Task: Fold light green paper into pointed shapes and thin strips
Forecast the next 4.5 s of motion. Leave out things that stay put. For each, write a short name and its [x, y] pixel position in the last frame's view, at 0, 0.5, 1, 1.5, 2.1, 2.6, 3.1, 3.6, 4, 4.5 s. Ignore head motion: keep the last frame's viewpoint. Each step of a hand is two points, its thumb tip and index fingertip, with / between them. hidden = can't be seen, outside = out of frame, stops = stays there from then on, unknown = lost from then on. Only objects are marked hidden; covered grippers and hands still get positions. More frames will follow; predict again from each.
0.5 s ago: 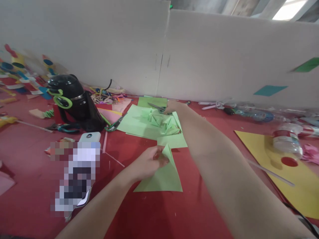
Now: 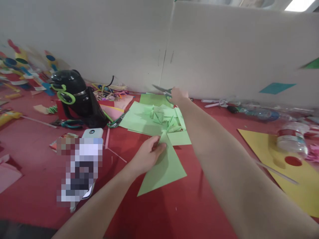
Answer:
large folded light green paper: [164, 167] [150, 145] [152, 138] [146, 119] [147, 116] [148, 117] [148, 116] [149, 116] [154, 119] [154, 119]
teal-handled scissors: [166, 92] [175, 109] [184, 131] [185, 143] [181, 147] [181, 147] [182, 146] stops
left hand: [168, 144]/[162, 149] [151, 133]/[147, 128] [155, 129]/[150, 125] [143, 125]/[138, 131] [142, 124]/[137, 131] [144, 125]/[138, 132] [143, 124]/[138, 131] [144, 125]/[139, 132] [150, 128]/[142, 135] [151, 128]/[145, 135]
right hand: [170, 99]/[171, 94] [164, 114]/[169, 117] [167, 142]/[174, 136] [177, 147]/[186, 156] [176, 153]/[188, 161] [176, 153]/[188, 161] [176, 153]/[188, 159] [181, 154]/[189, 161] stops

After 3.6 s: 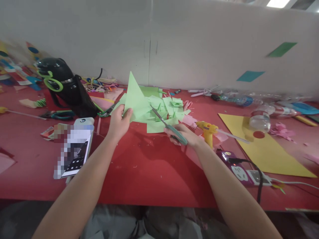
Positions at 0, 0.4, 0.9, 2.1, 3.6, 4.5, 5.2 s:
large folded light green paper: [136, 101] [140, 103] [140, 103] [142, 105] [139, 104] [149, 111] [147, 122]
left hand: [132, 110]/[127, 116] [137, 112]/[129, 118] [137, 112]/[132, 118] [139, 113]/[135, 118] [137, 112]/[133, 116] [147, 116]/[143, 120] [150, 119]/[148, 119]

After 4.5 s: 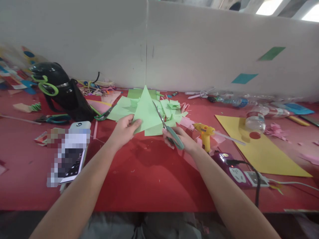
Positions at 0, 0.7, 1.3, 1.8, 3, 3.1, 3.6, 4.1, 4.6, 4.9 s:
large folded light green paper: [147, 114] [144, 125] [142, 130] [141, 132] [139, 133] [139, 133] [138, 133] [138, 133] [142, 137] [143, 138]
teal-handled scissors: [167, 127] [164, 130] [161, 132] [160, 134] [160, 134] stops
right hand: [162, 130]/[168, 140] [159, 133]/[169, 144] [157, 136]/[167, 145] [155, 139]/[165, 147] [156, 144]/[163, 148] [155, 143]/[163, 148] [154, 144]/[164, 149] [154, 141]/[164, 147] [153, 144]/[159, 146] [153, 145]/[159, 148]

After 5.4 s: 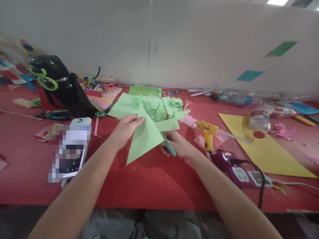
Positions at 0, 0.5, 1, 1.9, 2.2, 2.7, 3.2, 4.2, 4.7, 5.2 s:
large folded light green paper: [145, 135] [143, 136] [147, 142] [132, 127] [135, 128] [139, 129] [154, 133] [162, 145] [157, 136] [154, 144]
teal-handled scissors: [161, 134] [161, 133] [161, 132] [172, 119] [164, 87] [161, 101] stops
left hand: [147, 117]/[147, 122] [147, 118]/[146, 123] [151, 124]/[150, 129] [137, 109]/[135, 116] unknown
right hand: [156, 142]/[163, 146] [158, 142]/[164, 144] [160, 141]/[162, 144] [166, 125]/[174, 129] [163, 95]/[168, 98] [161, 89]/[160, 93] [156, 127]/[172, 134] [174, 130]/[171, 128] [173, 121]/[166, 123] unknown

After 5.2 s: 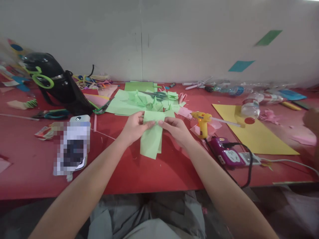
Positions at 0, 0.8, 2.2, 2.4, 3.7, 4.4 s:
large folded light green paper: [152, 135] [151, 136] [152, 140] [152, 140] [152, 139] [153, 147]
left hand: [159, 122]/[154, 116] [160, 122]/[153, 116] [152, 113]/[148, 122] [149, 112]/[143, 123] [152, 116]/[149, 118] [158, 122]/[161, 120]

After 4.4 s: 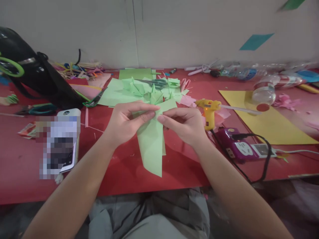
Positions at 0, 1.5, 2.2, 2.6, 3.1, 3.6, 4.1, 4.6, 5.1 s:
large folded light green paper: [151, 143] [155, 141] [154, 130] [155, 125] [152, 118] [156, 115] [157, 114] [162, 110] [161, 112]
left hand: [157, 113]/[161, 110] [157, 114]/[161, 111] [150, 106]/[146, 105] [154, 109]/[150, 111] [153, 107]/[149, 111] [157, 114]/[156, 109] [162, 121]/[160, 112] [164, 118]/[156, 117] [155, 105]/[154, 115]
right hand: [157, 119]/[158, 121] [158, 115]/[159, 120] [161, 108]/[161, 113] [165, 105]/[164, 108] [168, 102]/[166, 105] [171, 100]/[168, 103] [172, 99]/[169, 101] [177, 96]/[174, 99] [177, 97]/[174, 99]

